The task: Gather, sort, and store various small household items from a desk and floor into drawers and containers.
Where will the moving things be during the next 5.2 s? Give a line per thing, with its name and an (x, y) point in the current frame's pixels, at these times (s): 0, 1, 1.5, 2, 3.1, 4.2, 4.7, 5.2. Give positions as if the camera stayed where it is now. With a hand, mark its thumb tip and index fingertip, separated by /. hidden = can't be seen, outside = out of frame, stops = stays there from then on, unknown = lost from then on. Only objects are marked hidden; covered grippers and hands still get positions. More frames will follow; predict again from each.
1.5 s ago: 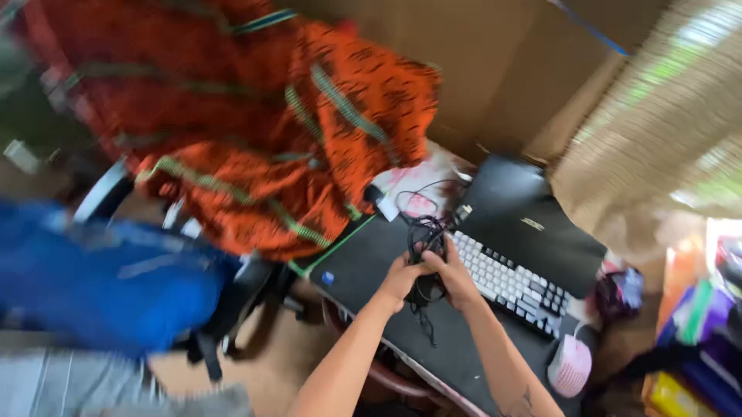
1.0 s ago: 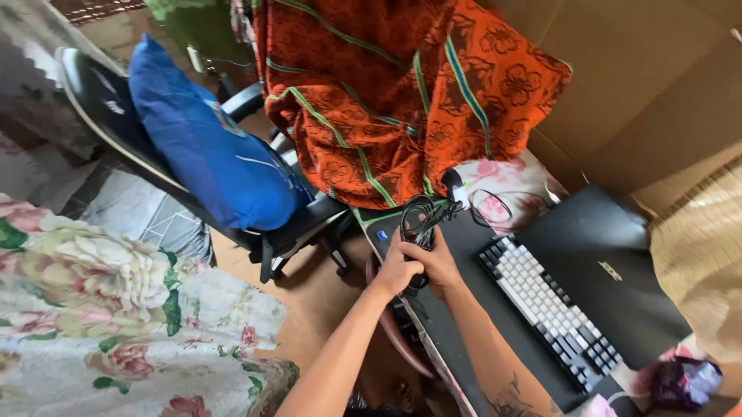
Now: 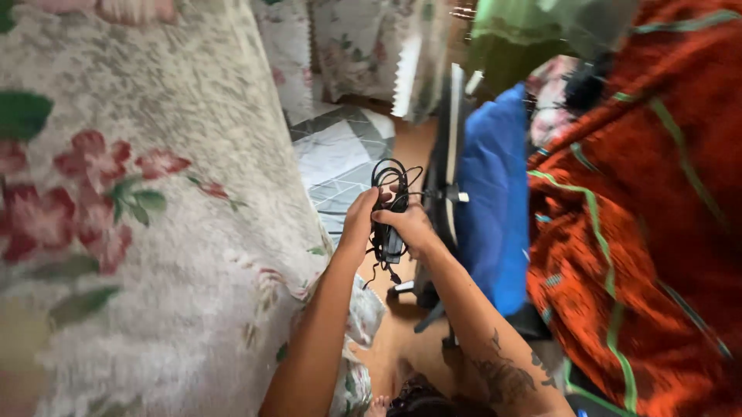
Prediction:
black power adapter with coiled cord: (390, 222) (204, 140) (273, 88) (247, 252) outside outside outside outside
left hand: (372, 192)/(385, 191) (160, 122)/(188, 127) (261, 63)/(272, 78) (277, 274)/(274, 266) outside outside outside outside
right hand: (377, 216)/(385, 194) (183, 133)/(200, 115) (258, 73)/(277, 67) (253, 259)/(251, 273) outside outside outside outside

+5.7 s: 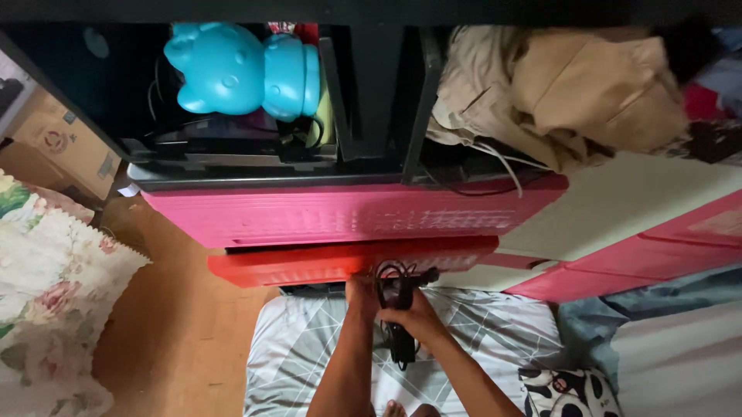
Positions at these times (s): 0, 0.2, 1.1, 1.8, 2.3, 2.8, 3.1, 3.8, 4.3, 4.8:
black power adapter with coiled cord: (399, 313) (395, 322) (386, 273) (384, 273) (377, 290) hidden hidden hidden hidden hidden
red plastic drawer: (354, 263) (355, 278) (357, 327) (357, 327) (357, 327) (357, 327) (360, 329) (348, 281) (360, 291) (358, 280)
left hand: (370, 275)/(369, 254) (364, 290)/(366, 275) (329, 274)/(363, 280) (382, 293)/(378, 258) (366, 301)/(377, 280) (339, 316)/(334, 315) (342, 324)/(347, 306) (321, 286)/(313, 279) (291, 299)/(291, 297) (250, 295)/(286, 273)
right hand: (382, 314)/(385, 291) (381, 318)/(383, 299) (377, 259)/(388, 242) (394, 255)/(411, 252) (377, 267)/(380, 269) (403, 304)/(401, 305) (387, 338)/(377, 297) (382, 278)/(377, 253) (443, 271)/(420, 268) (461, 250)/(417, 250)

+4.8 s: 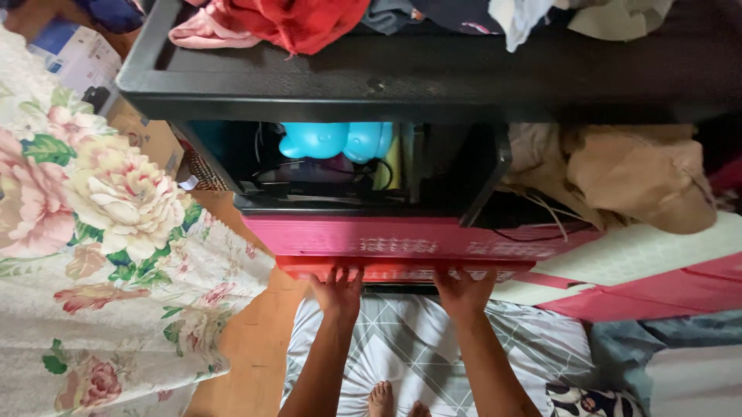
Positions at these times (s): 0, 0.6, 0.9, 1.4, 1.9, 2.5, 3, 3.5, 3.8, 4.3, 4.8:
red plastic drawer: (402, 270) (392, 273) (402, 315) (402, 315) hidden hidden hidden hidden hidden hidden hidden
left hand: (309, 273)/(339, 262) (314, 269)/(338, 262) (340, 284)/(356, 279) (278, 365)/(288, 356) (215, 260)/(215, 253) (139, 197)/(144, 195) (60, 194)/(69, 195) (55, 193)/(68, 193) (61, 206)/(73, 208) (37, 220)/(48, 221) (17, 237)/(28, 237)
right hand: (495, 263)/(455, 259) (478, 258)/(449, 251) (405, 283)/(395, 284) (308, 374)/(302, 358) (248, 292)/(254, 281) (202, 198)/(212, 196) (168, 178)/(178, 175) (122, 162)/(131, 161) (109, 169)/(116, 170) (59, 179)/(62, 185) (21, 203)/(25, 209)

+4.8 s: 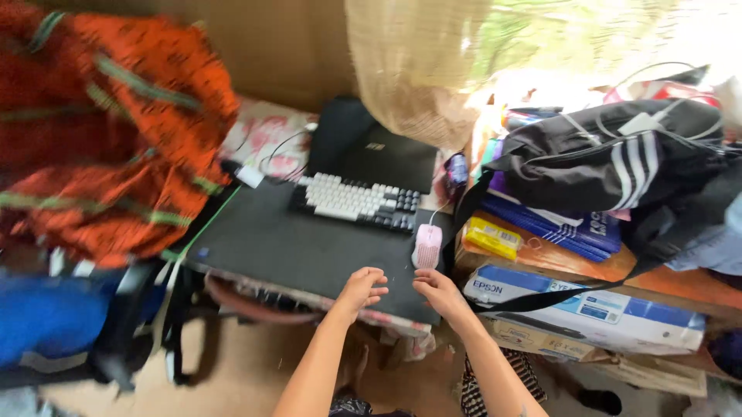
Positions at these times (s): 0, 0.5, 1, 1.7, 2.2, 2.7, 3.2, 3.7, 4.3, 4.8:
yellow packet: (493, 237) (498, 247) (473, 256) (424, 240) (368, 247) (361, 264) (353, 283) stops
purple packet: (456, 174) (456, 174) (443, 190) (412, 199) (365, 274) (351, 277) (355, 269) stops
white charger with cable: (641, 125) (641, 125) (641, 125) (641, 125) (641, 125) (641, 125) (641, 125) (641, 125) (584, 139) (501, 140)
left hand: (378, 273)/(382, 274) (434, 243)/(435, 245) (447, 216)/(440, 224) (405, 239)/(409, 228) (367, 264)/(367, 255) (353, 263)/(346, 255) (379, 237)/(367, 220) (580, 146)/(573, 114) (574, 158)/(578, 124) (498, 161)/(502, 134)
right hand: (416, 283)/(415, 274) (493, 263)/(495, 245) (470, 274)/(487, 251) (430, 246)/(430, 240) (373, 270)/(374, 265) (352, 281)/(364, 280) (406, 290)/(405, 288) (566, 181)/(584, 164) (561, 204)/(569, 211) (548, 190)/(561, 177)

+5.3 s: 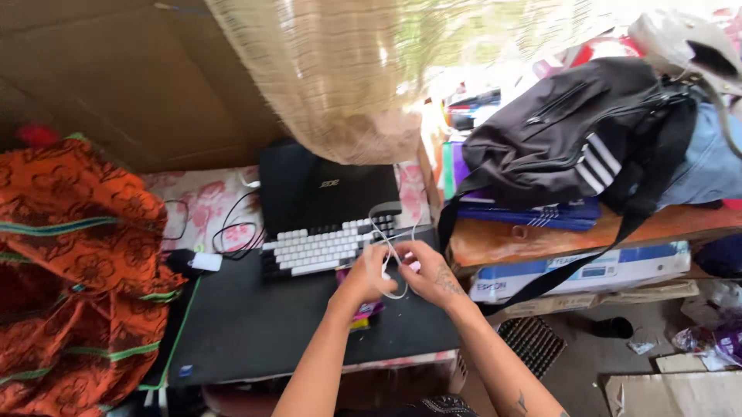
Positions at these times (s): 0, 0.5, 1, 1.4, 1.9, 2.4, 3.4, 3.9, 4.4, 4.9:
white charger with cable: (386, 264) (343, 265) (340, 308) (271, 323) (253, 336) (297, 360) (308, 352) (312, 325) (303, 339) (318, 342)
left hand: (396, 281)/(394, 253) (355, 280)/(343, 248) (348, 304)/(333, 268) (277, 324)/(272, 292) (250, 332)/(268, 324) (287, 359)/(305, 339) (307, 344)/(321, 320) (319, 322)/(321, 306) (292, 331)/(309, 322) (323, 346)/(328, 336)
right hand: (402, 268)/(397, 248) (396, 280)/(378, 274) (349, 347)/(358, 281) (281, 392)/(277, 396) (299, 360)/(293, 373) (331, 342)/(335, 356) (359, 308)/(350, 321) (333, 338)/(326, 350) (325, 360)/(334, 366) (337, 327)/(349, 329)

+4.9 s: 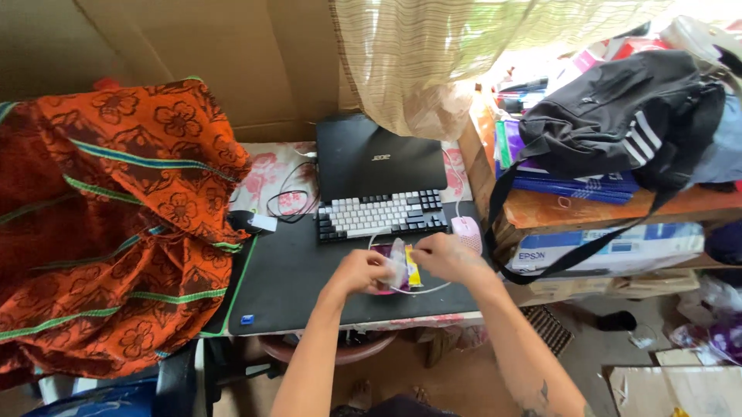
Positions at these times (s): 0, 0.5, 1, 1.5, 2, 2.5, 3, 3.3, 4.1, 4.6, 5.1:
white charger with cable: (395, 266) (398, 252) (405, 276) (397, 262) (392, 255) (399, 290) (386, 229) (391, 226) (372, 244) (410, 262) (529, 385)
left hand: (391, 277)/(392, 272) (383, 248)/(396, 252) (405, 280)/(410, 273) (398, 271)/(392, 271) (375, 248)/(388, 252) (394, 291)/(399, 281) (385, 227)/(383, 230) (377, 226)/(387, 231) (377, 248)/(372, 245) (406, 274)/(406, 251) (515, 395)/(541, 379)
right hand: (412, 255)/(418, 260) (406, 275)/(408, 285) (406, 253)/(408, 265) (411, 255)/(409, 269) (403, 282)/(407, 296) (415, 273)/(424, 281) (398, 243)/(394, 247) (400, 258)/(399, 268) (388, 249)/(383, 243) (406, 268)/(419, 247) (528, 383)/(537, 367)

